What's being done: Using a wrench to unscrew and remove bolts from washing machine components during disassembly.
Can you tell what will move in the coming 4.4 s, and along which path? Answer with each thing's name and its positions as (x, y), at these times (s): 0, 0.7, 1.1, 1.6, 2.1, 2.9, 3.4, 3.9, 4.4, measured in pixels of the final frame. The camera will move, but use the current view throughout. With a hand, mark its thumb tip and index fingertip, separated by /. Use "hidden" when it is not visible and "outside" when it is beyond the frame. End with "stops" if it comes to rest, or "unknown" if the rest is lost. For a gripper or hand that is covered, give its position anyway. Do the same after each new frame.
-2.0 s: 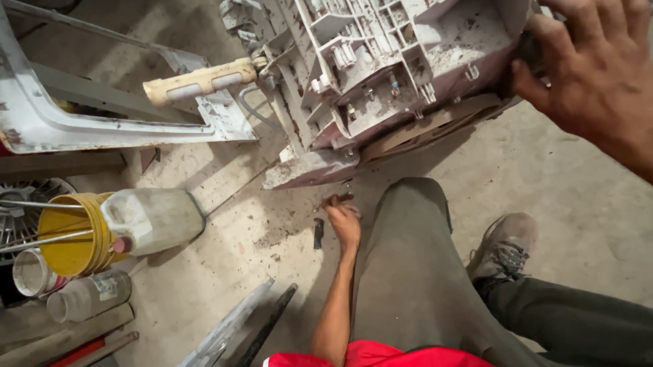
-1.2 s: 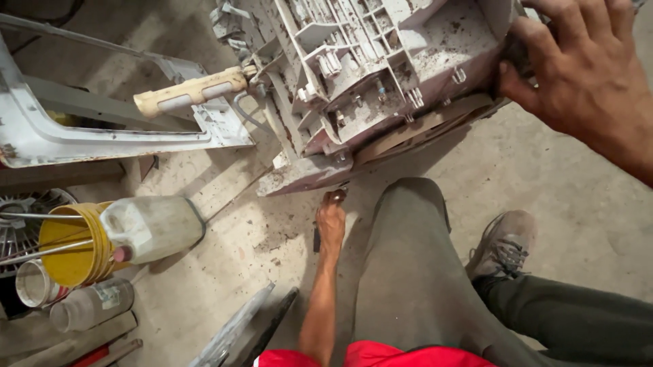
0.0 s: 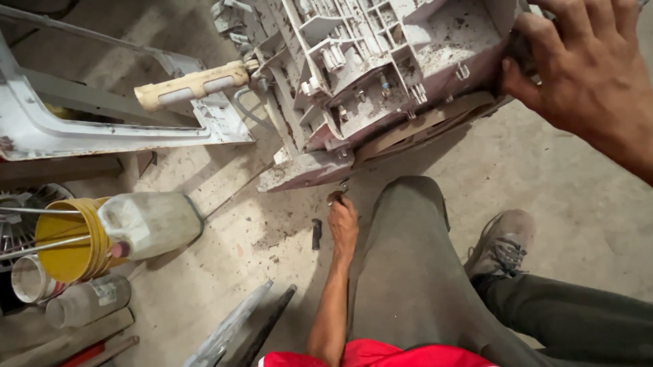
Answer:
silver wrench: (338, 196) (332, 196) (355, 192) (350, 195) (345, 198) hidden hidden hidden hidden
left hand: (346, 201)/(343, 206) (340, 200)/(337, 195) (358, 198)/(354, 192) (350, 196)/(347, 192) (351, 195)/(343, 196) (337, 187)/(350, 188) (343, 191)/(349, 189) (336, 191)/(353, 184) (335, 193)/(338, 187)

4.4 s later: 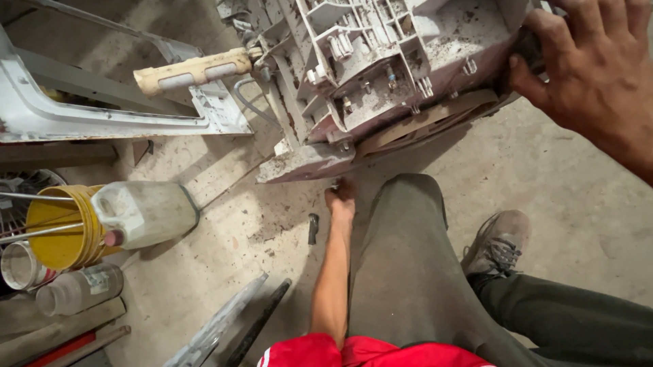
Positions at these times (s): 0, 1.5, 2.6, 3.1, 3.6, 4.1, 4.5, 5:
metal bolt with washer: (338, 183) (409, 185) (453, 140) (513, 147) (543, 280) (609, 326) (605, 303) hidden
left hand: (333, 187)/(337, 181) (411, 190)/(410, 175) (450, 137)/(456, 130) (475, 146)/(461, 117) (419, 177)/(421, 169) (425, 174)/(425, 167) (396, 175)/(397, 167) (333, 224)/(333, 222)
right hand: (517, 49)/(531, 12) (510, 52)/(524, 10) (512, 88)/(529, 68) (514, 164)/(517, 169) (539, 276)/(559, 282) (601, 318)/(615, 328) (592, 318)/(611, 316) (561, 245)/(569, 239)

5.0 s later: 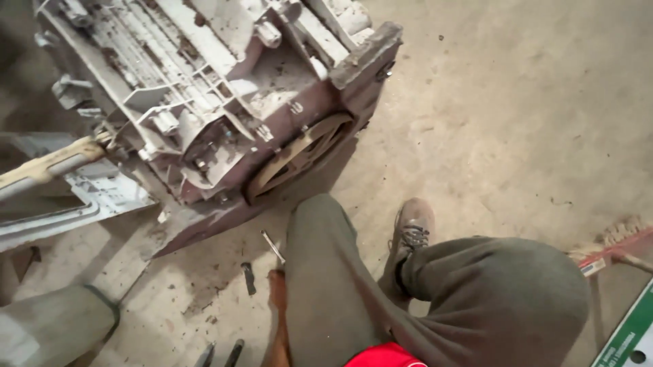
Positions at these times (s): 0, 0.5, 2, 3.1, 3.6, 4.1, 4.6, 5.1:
silver wrench: (273, 247) (266, 250) (334, 210) (376, 89) (373, 92) (387, 69) (379, 86) (377, 85)
left hand: (277, 271)/(277, 269) (278, 260)/(280, 263) (336, 222)/(351, 217) (171, 133)/(139, 113) (167, 138)/(140, 119) (168, 139)/(137, 120) (172, 138)/(139, 121) (167, 141)/(138, 122)
right hand: (468, 223)/(473, 216) (423, 168)/(419, 167) (361, 188)/(347, 198) (389, 93)/(384, 85) (390, 92)/(384, 87) (401, 73)/(398, 79) (398, 85)/(389, 87) (414, 91)/(398, 91)

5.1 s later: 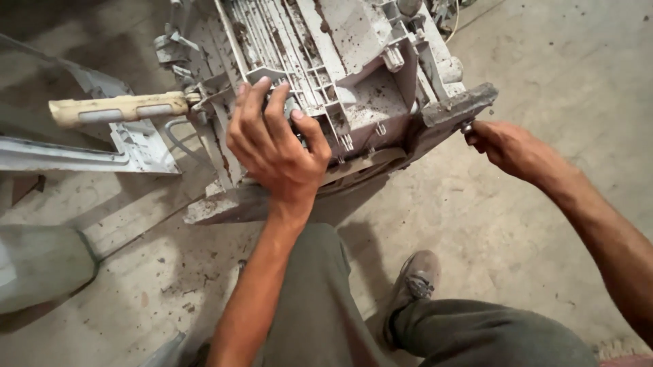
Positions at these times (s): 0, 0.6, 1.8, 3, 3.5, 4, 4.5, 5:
silver wrench: (468, 129) (476, 130) (492, 131) (435, 159) (444, 157) (509, 135) (447, 155) (441, 159)
metal bolt with washer: (464, 127) (458, 130) (467, 132) (469, 134) (461, 137) (478, 137) (473, 138) (466, 134)
left hand: (294, 110)/(282, 83) (282, 120)/(270, 89) (297, 122)/(285, 92) (310, 113)/(300, 91) (306, 105)/(306, 83) (301, 115)/(297, 90) (297, 113)/(296, 91) (306, 101)/(305, 80)
right hand: (488, 145)/(474, 140) (479, 133)/(496, 130) (550, 118)/(515, 132) (404, 172)/(409, 167) (430, 174)/(429, 172) (542, 135)/(556, 122) (397, 185)/(397, 183) (417, 177)/(437, 179)

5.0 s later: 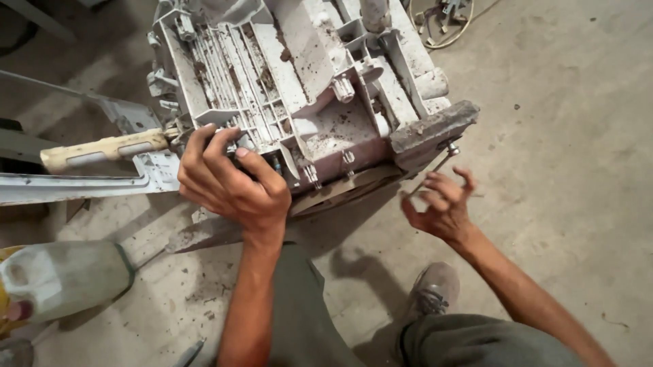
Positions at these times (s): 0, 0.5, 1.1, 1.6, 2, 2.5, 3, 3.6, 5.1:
silver wrench: (431, 173) (492, 147) (426, 180) (442, 171) (438, 169) (386, 214) (392, 215) (454, 188) (488, 208)
left hand: (240, 147)/(238, 126) (232, 157)/(228, 135) (236, 158)/(228, 136) (240, 158)/(231, 138) (237, 162)/(230, 141) (240, 160)/(233, 139) (248, 150)/(237, 129) (252, 158)/(242, 137) (243, 162)/(230, 142)
right hand: (406, 194)/(423, 198) (541, 144)/(538, 136) (380, 214)/(388, 200) (439, 180)/(463, 179) (461, 182)/(452, 166) (420, 175)/(431, 174) (394, 212)/(399, 228) (457, 194)/(448, 193) (548, 193)/(541, 193)

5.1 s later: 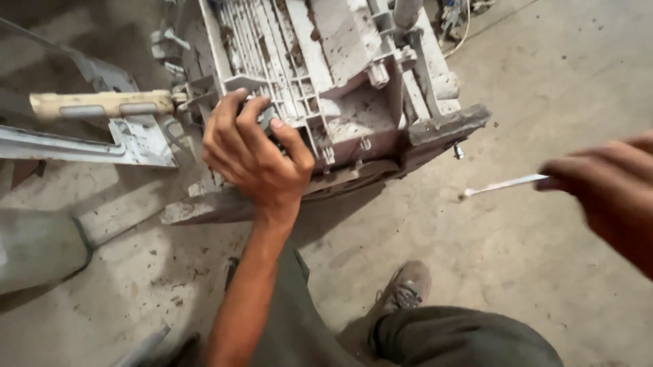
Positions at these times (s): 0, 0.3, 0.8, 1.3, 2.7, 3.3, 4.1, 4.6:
silver wrench: (507, 185) (478, 168) (434, 171) (483, 149) (441, 172) (549, 189) (442, 174) (431, 181)
left hand: (275, 122)/(266, 99) (274, 120)/(264, 100) (281, 118)/(271, 95) (279, 118)/(268, 97) (287, 118)/(276, 96) (276, 119)/(263, 99) (288, 119)/(277, 97) (287, 119)/(275, 95)
right hand: (556, 177)/(552, 175) (467, 187)/(463, 184) (421, 189)/(425, 183) (534, 138)/(513, 139) (427, 192)/(434, 187) (599, 186)/(584, 174) (433, 185)/(432, 182) (414, 193)/(421, 192)

